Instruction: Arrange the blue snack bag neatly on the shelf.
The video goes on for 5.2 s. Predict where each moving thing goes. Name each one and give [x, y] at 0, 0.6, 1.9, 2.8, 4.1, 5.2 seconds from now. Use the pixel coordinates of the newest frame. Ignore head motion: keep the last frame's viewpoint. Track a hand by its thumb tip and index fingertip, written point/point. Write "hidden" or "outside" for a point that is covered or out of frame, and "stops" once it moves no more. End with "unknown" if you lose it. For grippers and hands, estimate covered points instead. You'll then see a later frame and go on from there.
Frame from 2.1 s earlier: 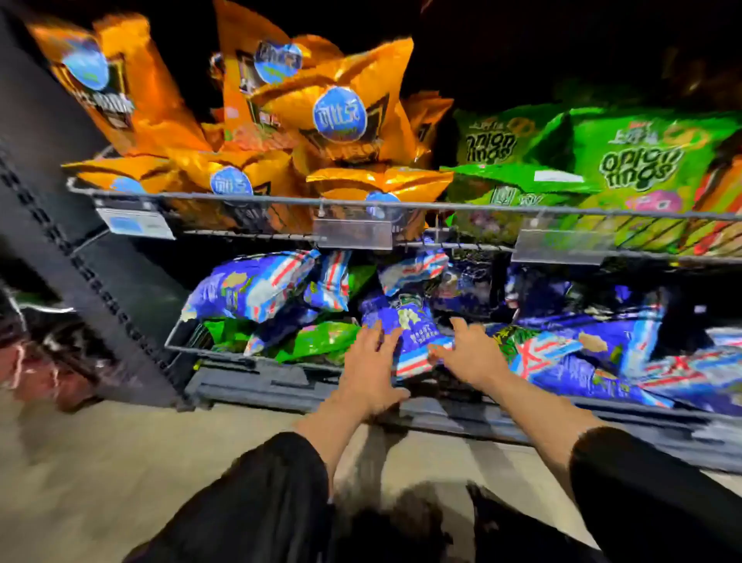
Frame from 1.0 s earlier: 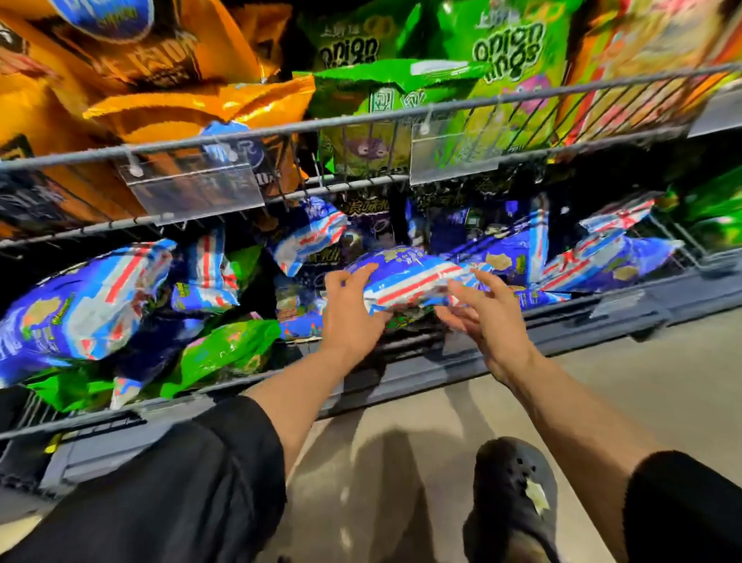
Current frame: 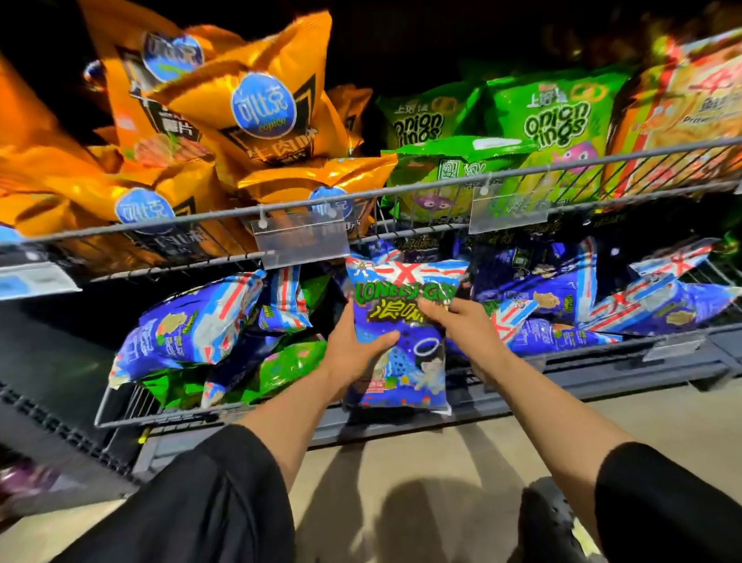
blue Lonely God snack bag: [401, 334] [411, 285] [463, 275] [434, 282] [480, 269] [564, 280]
blue Lonely God snack bag: [506, 317] [506, 317] [511, 307] [444, 317] [466, 303] hidden
left hand: [401, 335]/[374, 303] [415, 319]/[382, 295] [431, 318]/[406, 285] [398, 339]/[373, 308] [430, 299]/[398, 291] [533, 324]/[508, 293]
right hand: [419, 306]/[418, 313] [443, 304]/[456, 301] [557, 330]/[557, 319] [436, 281]/[447, 284] [472, 275]/[472, 277] [545, 296]/[563, 286]

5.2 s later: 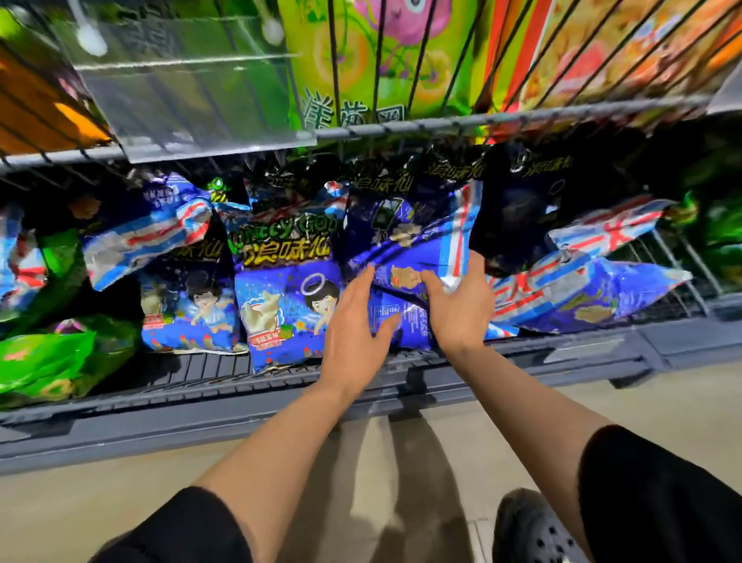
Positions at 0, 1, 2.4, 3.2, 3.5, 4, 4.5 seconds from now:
blue Lonely God snack bag: [415, 250] [381, 339] [371, 306] [444, 259] [462, 254] [313, 286] [327, 268]
left hand: [398, 311]/[372, 263] [373, 290]/[353, 262] [348, 306]/[326, 238] [423, 308]/[384, 263] [416, 323]/[380, 253] [340, 295]/[237, 242] [343, 285]/[248, 230]
right hand: [426, 270]/[456, 256] [377, 371]/[381, 312] [400, 326]/[436, 201] [462, 253]/[485, 257] [471, 261]/[493, 261] [455, 288]/[462, 289] [447, 328]/[436, 274]

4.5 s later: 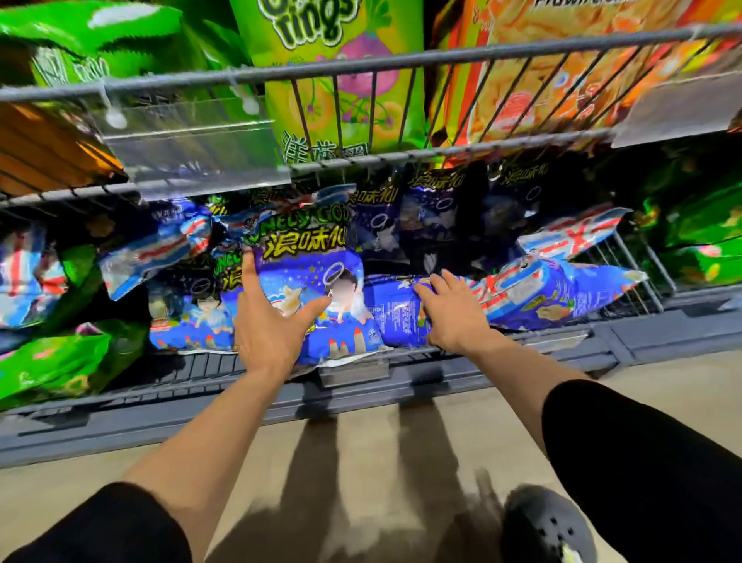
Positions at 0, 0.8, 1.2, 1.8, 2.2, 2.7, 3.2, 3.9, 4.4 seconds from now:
blue Lonely God snack bag: [307, 284] [377, 280] [362, 295] [395, 306] [371, 245] [387, 218] [376, 223] stops
blue Lonely God snack bag: [551, 293] [520, 290] [503, 305] [505, 306] [517, 279] [491, 284] [489, 292] [481, 343] [485, 377]
left hand: [329, 296]/[247, 252] [385, 288]/[312, 249] [376, 301]/[302, 261] [404, 310]/[342, 262] [375, 254]/[315, 226] [383, 235]/[345, 208] [425, 259]/[408, 287] [449, 355]/[450, 288] [438, 330]/[363, 264]
right hand: [428, 330]/[418, 282] [534, 273]/[532, 281] [536, 345]/[516, 340] [489, 341]/[534, 262] [510, 299]/[531, 267] [495, 321]/[507, 280] [502, 335]/[492, 282] [504, 345]/[522, 263] [507, 390]/[499, 337]

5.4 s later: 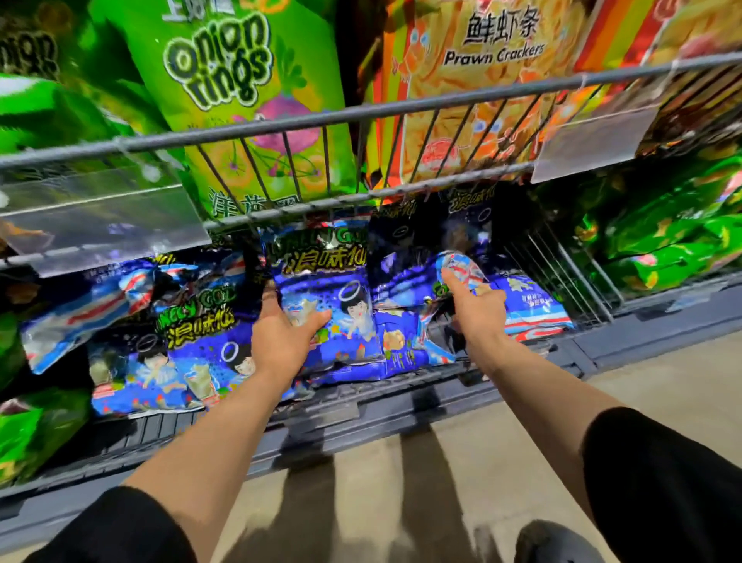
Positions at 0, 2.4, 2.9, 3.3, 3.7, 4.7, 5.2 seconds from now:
blue Lonely God snack bag: [327, 296] [341, 274] [412, 278] [433, 267] [419, 273] [391, 269] [383, 276]
blue Lonely God snack bag: [435, 282] [407, 243] hidden hidden hidden [418, 234] [418, 234]
blue Lonely God snack bag: [527, 304] [527, 304] [501, 305] [514, 299] [524, 284] [498, 269] [491, 264]
left hand: [332, 312]/[279, 292] [340, 279]/[299, 282] [429, 296]/[372, 273] [447, 287]/[392, 266] [423, 276]/[384, 271] [371, 273]/[351, 285] [389, 288]/[348, 293]
right hand: [443, 269]/[473, 294] [385, 261]/[390, 231] [497, 333]/[528, 296] [514, 338]/[527, 276] [533, 279]/[535, 271] [481, 294]/[505, 275] [501, 278]/[507, 282]

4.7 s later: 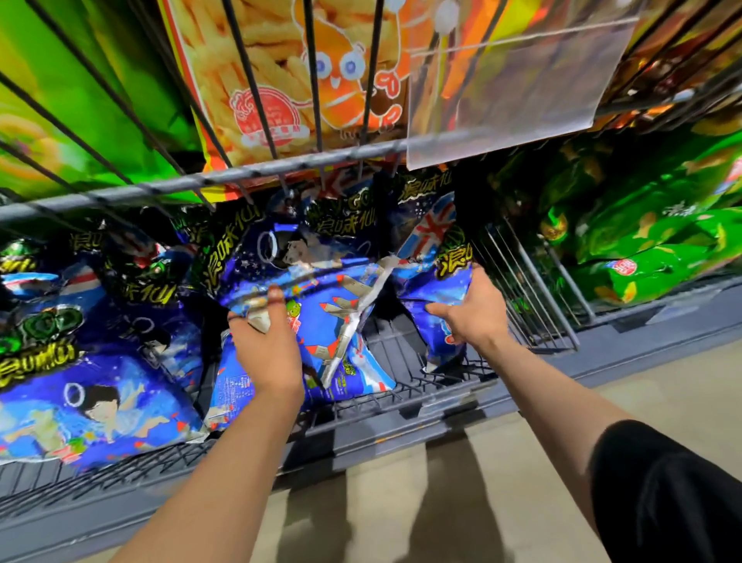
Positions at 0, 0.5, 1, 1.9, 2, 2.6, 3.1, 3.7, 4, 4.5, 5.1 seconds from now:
blue Lonely God snack bag: [304, 279] [293, 289] [321, 280] [444, 278] [450, 280] [446, 288] stops
blue Lonely God snack bag: [438, 279] [434, 269] [428, 239] [426, 199] stops
blue Lonely God snack bag: [304, 377] [304, 377] [304, 377] [304, 377] [304, 377] [291, 369] [267, 349] [252, 312] [261, 325] [268, 296] [347, 301]
left hand: [267, 288]/[251, 300] [292, 307]/[244, 311] [329, 306]/[270, 290] [453, 300]/[409, 277] [455, 307]/[418, 276] [278, 377]/[241, 345] [292, 399]/[237, 329] [204, 345]/[215, 348] [209, 352]/[233, 359] [268, 333]/[238, 314] [345, 361]/[323, 310]
right hand: [422, 306]/[455, 282] [449, 286]/[458, 290] [441, 272]/[434, 265] [457, 324]/[468, 258] [459, 326]/[472, 257] [327, 364]/[350, 316] [309, 315]/[325, 283] [314, 309]/[326, 269] [268, 330]/[281, 310] [341, 324]/[350, 293] [418, 342]/[418, 298]

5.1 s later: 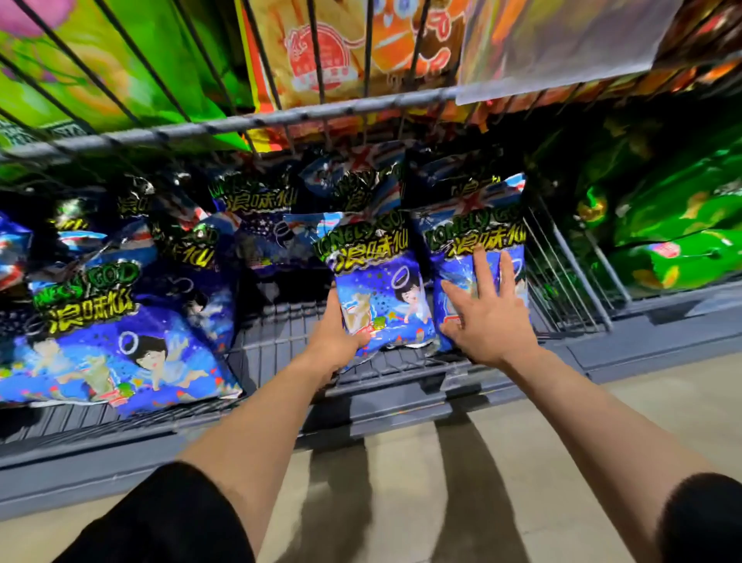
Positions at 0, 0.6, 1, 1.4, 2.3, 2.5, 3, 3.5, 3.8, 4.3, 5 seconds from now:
blue Lonely God snack bag: [122, 337] [122, 337] [126, 340] [128, 338] [117, 325] [130, 328] [138, 324] [170, 315] [224, 302] [255, 309] [198, 332]
blue Lonely God snack bag: [197, 279] [197, 279] [197, 279] [192, 269] [204, 278] [196, 271] [169, 255] [127, 236] stops
blue Lonely God snack bag: [373, 279] [398, 281] [398, 281] [398, 281] [398, 281] [398, 281] [398, 281] [385, 278] [363, 281] [339, 296] [339, 296]
left hand: [370, 335]/[350, 285] [265, 348]/[269, 327] [63, 400]/[28, 377] [107, 375]/[76, 364] [121, 365]/[115, 351] [136, 367]/[125, 347] [151, 356]/[129, 339] [184, 346]/[165, 323] [239, 335]/[221, 315] [263, 341]/[254, 320] outside
right hand: [443, 320]/[445, 278] [324, 330]/[327, 307] [138, 365]/[208, 308] [202, 294]/[247, 288] [300, 280]/[299, 277] [284, 283]/[317, 259] [248, 304]/[230, 240] [343, 302]/[342, 284] [324, 292]/[330, 281] [290, 323]/[328, 309] [86, 433]/[153, 372]

